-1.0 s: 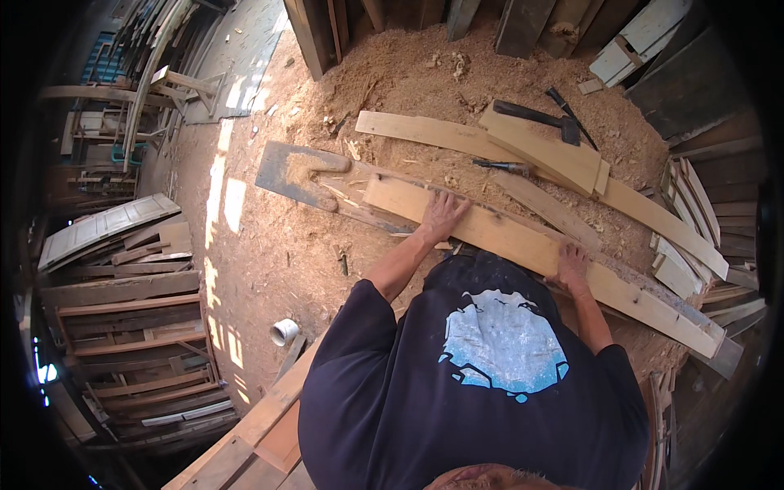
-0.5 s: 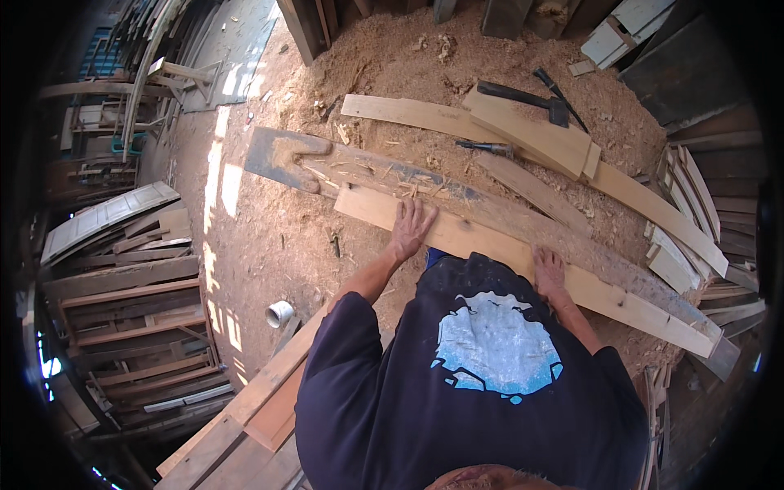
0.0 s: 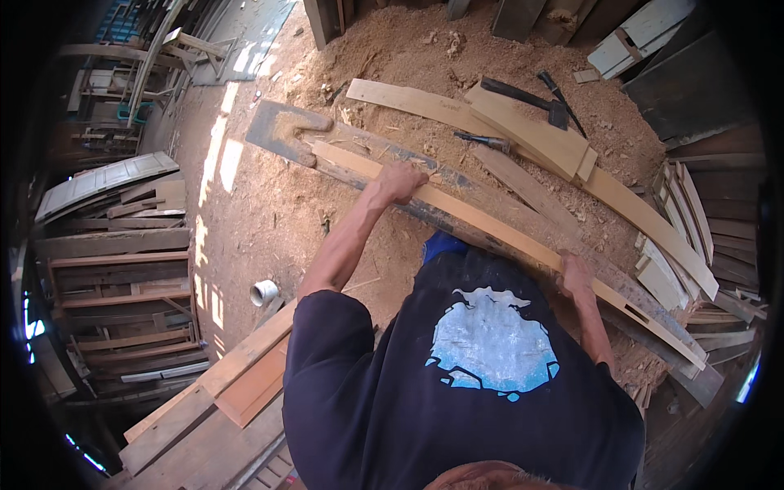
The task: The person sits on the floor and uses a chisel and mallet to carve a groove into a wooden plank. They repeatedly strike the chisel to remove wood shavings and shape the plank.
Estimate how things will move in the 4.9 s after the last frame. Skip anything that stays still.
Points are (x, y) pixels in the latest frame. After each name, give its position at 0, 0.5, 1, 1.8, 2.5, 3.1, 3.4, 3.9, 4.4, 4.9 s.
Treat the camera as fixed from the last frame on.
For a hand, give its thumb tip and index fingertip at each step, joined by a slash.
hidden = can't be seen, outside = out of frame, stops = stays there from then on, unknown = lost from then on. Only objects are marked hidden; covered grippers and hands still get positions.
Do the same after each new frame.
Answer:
long grooved wooden plank with mortises: (490, 224) (493, 226) (497, 237) (490, 252) (497, 237) (467, 219) (459, 214) (462, 225) (442, 197) (459, 192)
left hand: (408, 191)/(416, 183) (398, 214)/(379, 204) (390, 216)/(383, 212) (422, 224)/(412, 222) (428, 199)/(406, 205) (386, 177)/(361, 182) (359, 170)/(351, 179) (333, 176)/(343, 178) (343, 152)/(339, 149) (315, 143)/(314, 143)
right hand: (560, 270)/(561, 257) (562, 271)/(563, 260) (548, 273)/(548, 255) (536, 274)/(543, 252) (560, 271)/(557, 253) (540, 259)/(538, 250) (539, 257)/(539, 249) (540, 257)/(541, 252) (533, 239)/(535, 236) (506, 236)/(508, 215)

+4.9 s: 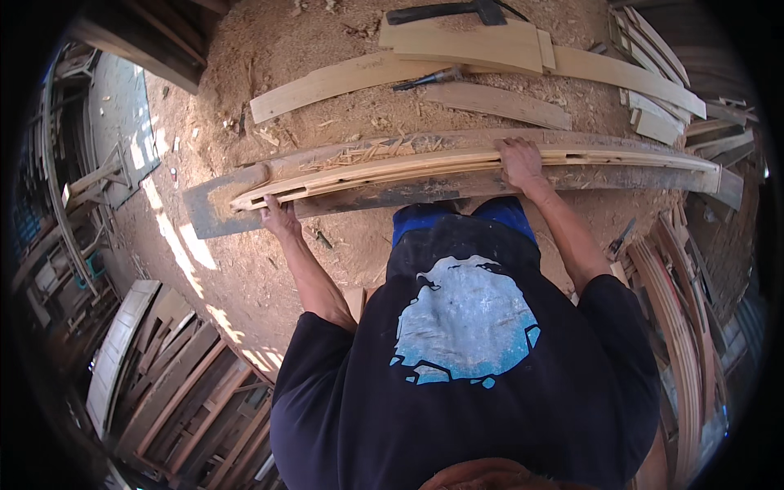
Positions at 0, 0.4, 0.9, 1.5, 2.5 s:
long grooved wooden plank with mortises: (451, 162) (450, 159) (482, 161) (545, 152) (545, 152)
left hand: (266, 195)/(263, 193) (260, 198)/(261, 194) (259, 189)/(256, 185) (368, 198)/(373, 203) (544, 226)/(537, 216)
right hand: (510, 167)/(500, 145) (505, 162)/(500, 150) (497, 158)/(494, 147) (509, 199)/(522, 176) (537, 295)/(534, 293)

